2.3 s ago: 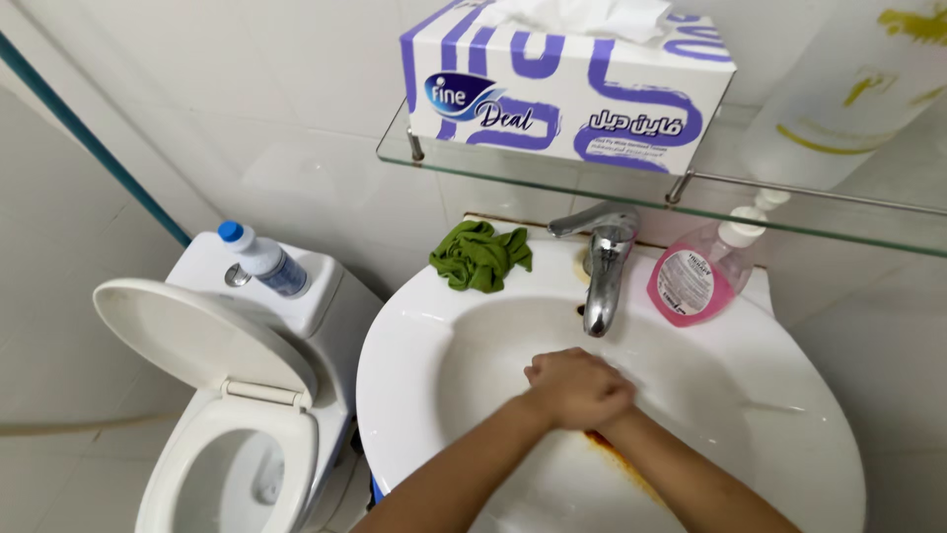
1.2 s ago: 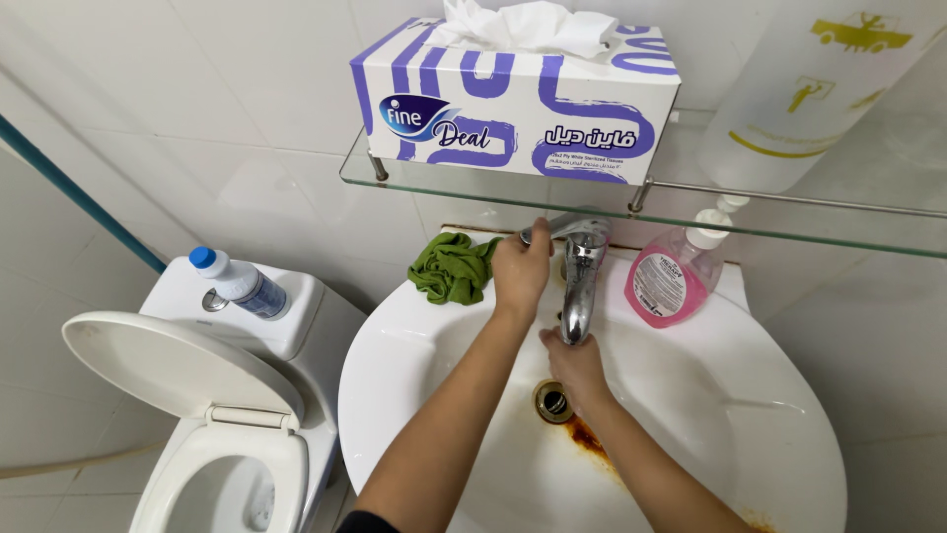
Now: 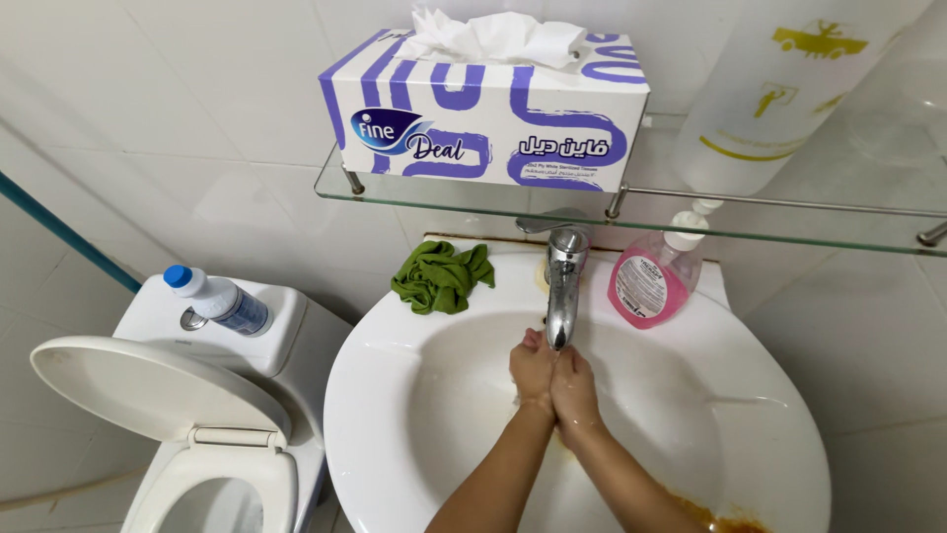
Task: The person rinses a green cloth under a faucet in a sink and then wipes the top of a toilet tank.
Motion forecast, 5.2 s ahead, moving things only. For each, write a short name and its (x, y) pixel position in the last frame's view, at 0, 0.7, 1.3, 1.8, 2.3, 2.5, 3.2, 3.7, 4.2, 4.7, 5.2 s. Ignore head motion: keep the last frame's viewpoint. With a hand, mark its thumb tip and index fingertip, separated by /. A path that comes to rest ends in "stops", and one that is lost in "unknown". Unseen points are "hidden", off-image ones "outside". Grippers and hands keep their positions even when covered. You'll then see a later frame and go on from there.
left hand: (551, 333)/(554, 351) (619, 397)/(592, 410) (629, 417)/(625, 413) (559, 365)/(571, 358) (558, 333)/(571, 329) (577, 342)/(586, 348) (540, 328)/(543, 348) (560, 385)/(553, 373) (536, 345)/(544, 352) (524, 335)/(547, 349) (525, 307)/(516, 319)
right hand: (559, 342)/(538, 333) (516, 405)/(523, 397) (480, 352)/(483, 352) (536, 339)/(518, 339) (557, 342)/(537, 338) (575, 350)/(529, 362) (552, 349)/(541, 358) (507, 363)/(509, 366) (520, 354)/(504, 369) (536, 397)/(524, 356) (562, 293)/(566, 258)

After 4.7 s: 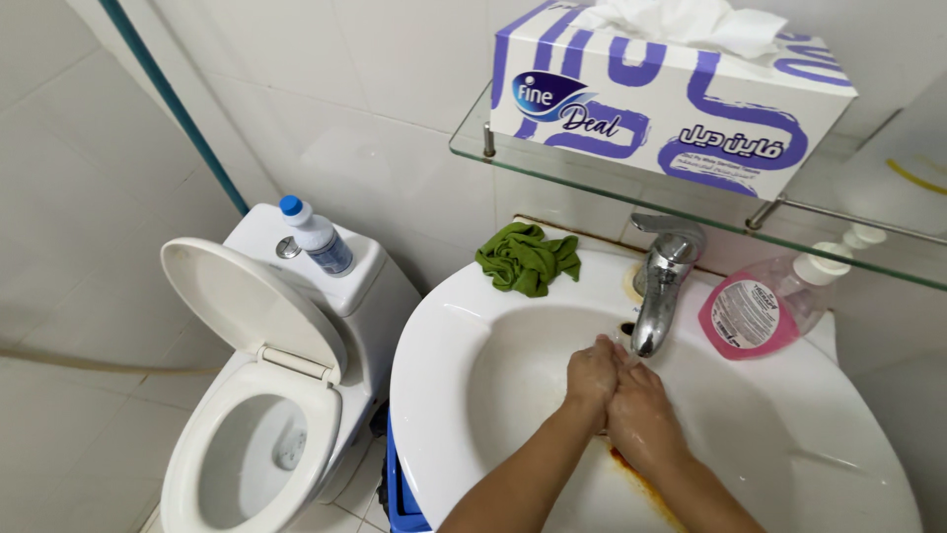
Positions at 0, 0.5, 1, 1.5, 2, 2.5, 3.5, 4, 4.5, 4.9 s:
green cloth: (525, 258) (525, 258) (518, 258) (494, 345) (511, 491) (469, 422) (574, 273) (451, 329) (622, 397) (639, 393)
chrome faucet lever: (661, 225) (661, 225) (661, 225) (654, 223) (632, 242) (640, 245) (644, 250) (644, 254) (654, 235) (669, 231)
left hand: (601, 336)/(621, 356) (613, 308)/(599, 318) (546, 265)/(536, 258) (495, 317)/(488, 333) (514, 479)/(521, 485) (485, 468)/(499, 425) (596, 294)/(594, 268) (469, 354)/(473, 314) (620, 356)/(614, 374) (639, 354)/(633, 342)
right hand: (604, 400)/(600, 357) (673, 299)/(686, 264) (653, 290)/(677, 244) (636, 250)/(646, 216) (610, 268)/(611, 228) (615, 267)/(617, 228) (618, 262)/(628, 227) (622, 256)/(629, 240) (637, 242)/(642, 231) (683, 238)/(681, 225)

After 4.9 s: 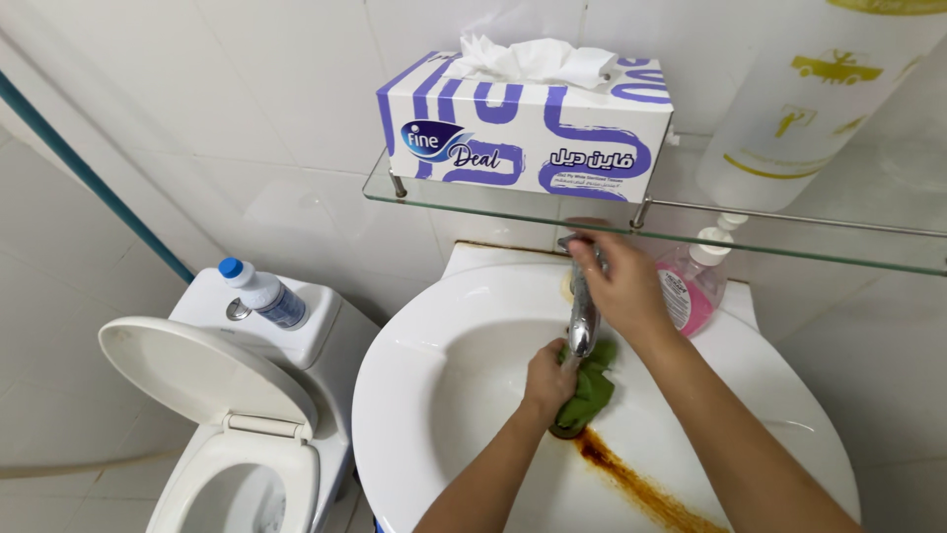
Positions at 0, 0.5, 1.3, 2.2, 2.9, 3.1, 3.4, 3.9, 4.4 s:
green cloth: (586, 391) (575, 386) hidden (542, 382) (587, 385) (592, 392) (595, 392) (556, 369) (539, 390)
chrome faucet lever: (579, 238) (585, 240) (585, 240) (585, 240) (585, 240) (585, 240) (574, 240) (560, 252) (560, 252)
left hand: (578, 354)/(573, 344) (555, 342)/(561, 357) (584, 352)/(581, 340) (487, 325)/(513, 346) (575, 353)/(569, 355) (552, 262)/(554, 268) (568, 235)/(562, 234) (568, 401)/(565, 358) (525, 388)/(539, 358)
right hand: (581, 246)/(580, 234) (572, 363)/(569, 354) (602, 355)/(583, 360) (575, 360)/(553, 363) (606, 356)/(590, 368) (607, 364)/(600, 357) (613, 379)/(602, 364) (586, 313)/(567, 303) (633, 403)/(639, 370)

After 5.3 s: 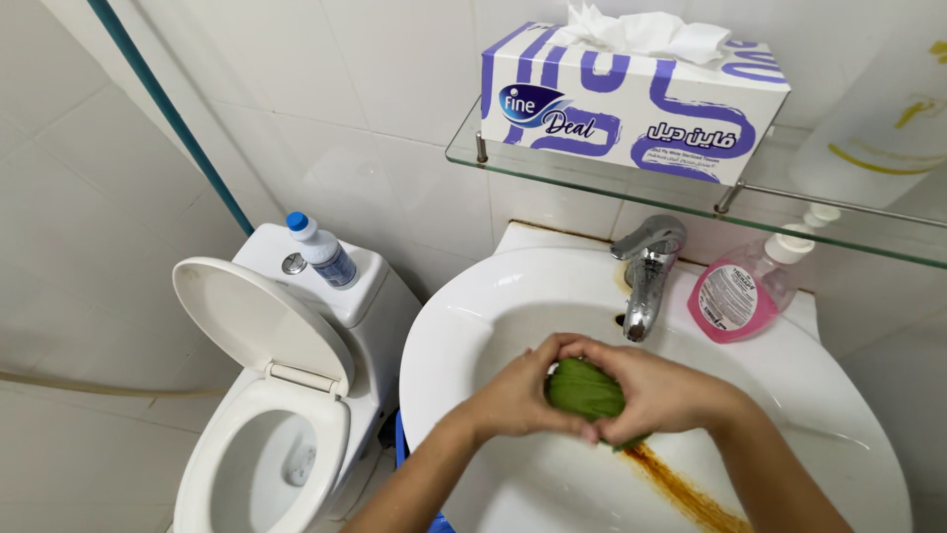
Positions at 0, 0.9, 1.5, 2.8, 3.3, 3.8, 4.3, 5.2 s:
green cloth: (586, 389) (591, 394) (553, 364) (556, 382) (561, 388) (557, 378) (563, 308) (223, 196)
left hand: (586, 440)/(580, 345) (567, 391)/(598, 345) (538, 369)/(542, 360) (539, 382)/(550, 363) (537, 391)/(545, 379) (551, 401)/(553, 354) (430, 281)/(448, 272) (184, 200)/(218, 207)
right hand: (592, 428)/(556, 364) (574, 375)/(573, 405) (551, 384)/(554, 312) (543, 410)/(558, 404) (564, 404)/(571, 384) (562, 400)/(563, 360) (569, 280)/(559, 290) (201, 160)/(229, 165)

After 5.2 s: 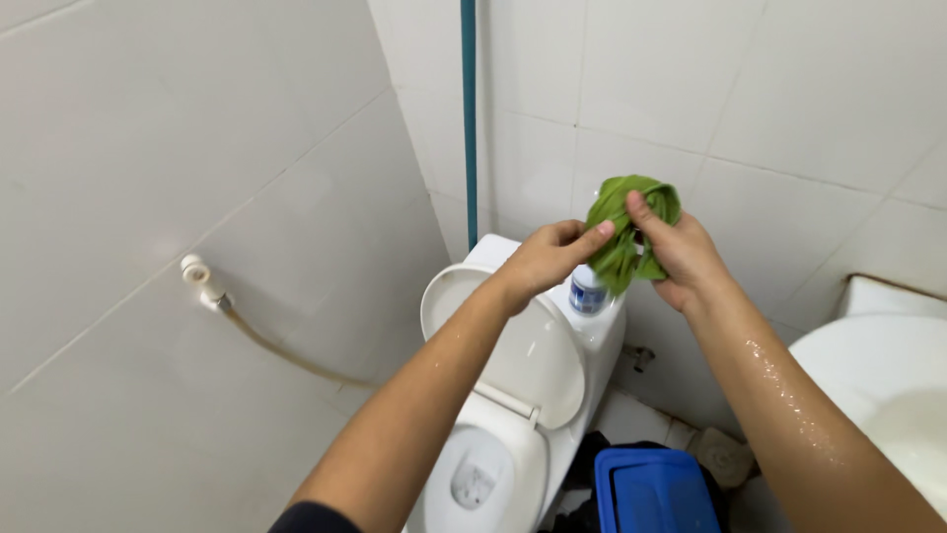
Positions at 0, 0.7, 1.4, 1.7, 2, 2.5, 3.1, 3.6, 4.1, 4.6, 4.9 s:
green cloth: (629, 231) (686, 230) (580, 278) (561, 316) (571, 283) (570, 294) (524, 268) (484, 289) (482, 276) (513, 260) (584, 303)
white bottle with blue cap: (587, 287) (587, 287) (551, 241) (495, 225) (498, 239) (491, 244) (432, 216) (408, 216) (422, 223) (470, 228) (482, 232)
left hand: (607, 232)/(595, 239) (621, 268)/(625, 201) (556, 221)/(546, 187) (506, 214)/(492, 179) (501, 227)/(489, 205) (493, 232)/(481, 212) (434, 203)/(417, 187) (409, 206)/(393, 190) (424, 214)/(410, 198) (471, 219)/(458, 203) (486, 223)/(473, 208)
right hand: (640, 192)/(624, 198) (698, 210)/(683, 218) (575, 278)/(582, 262) (578, 330)/(560, 306) (575, 313)/(564, 284) (575, 323)/(566, 293) (541, 282)/(520, 267) (493, 280)/(486, 288) (501, 280)/(488, 283) (536, 275)/(509, 266) (600, 306)/(582, 303)

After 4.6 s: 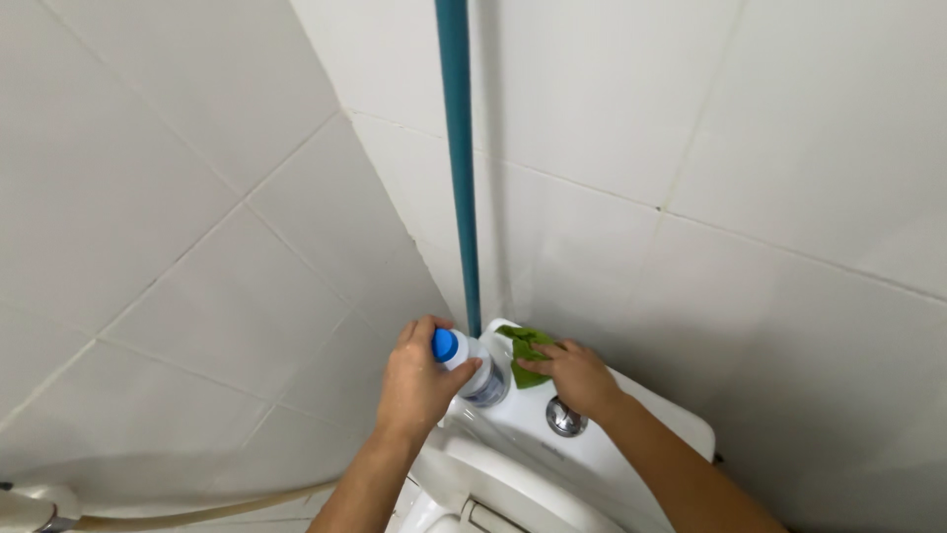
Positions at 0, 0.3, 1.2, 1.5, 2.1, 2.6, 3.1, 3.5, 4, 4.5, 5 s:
green cloth: (528, 355) (639, 413) (668, 419) (654, 405) (647, 419) (606, 411) (615, 411) (667, 414) (682, 452) (666, 521) (649, 470)
white bottle with blue cap: (472, 367) (493, 369) (495, 362) (496, 360) (487, 359) stops
left hand: (475, 363)/(447, 332) (499, 362)/(472, 332) (505, 346)/(453, 305) (507, 349)/(448, 306) (546, 413)/(498, 358) (590, 464)/(565, 395) (575, 463)/(551, 405) (508, 454)/(487, 408) (504, 447)/(485, 404) (556, 458)/(538, 410) (551, 462)/(528, 406)
right hand: (565, 378)/(524, 365) (665, 421)/(636, 412) (685, 415)/(661, 398) (667, 448)/(643, 405) (668, 467)/(640, 429) (636, 455)/(605, 422) (637, 459)/(608, 420) (679, 452)/(658, 409) (708, 483)/(677, 445) (684, 498)/(662, 485) (670, 511)/(644, 466)

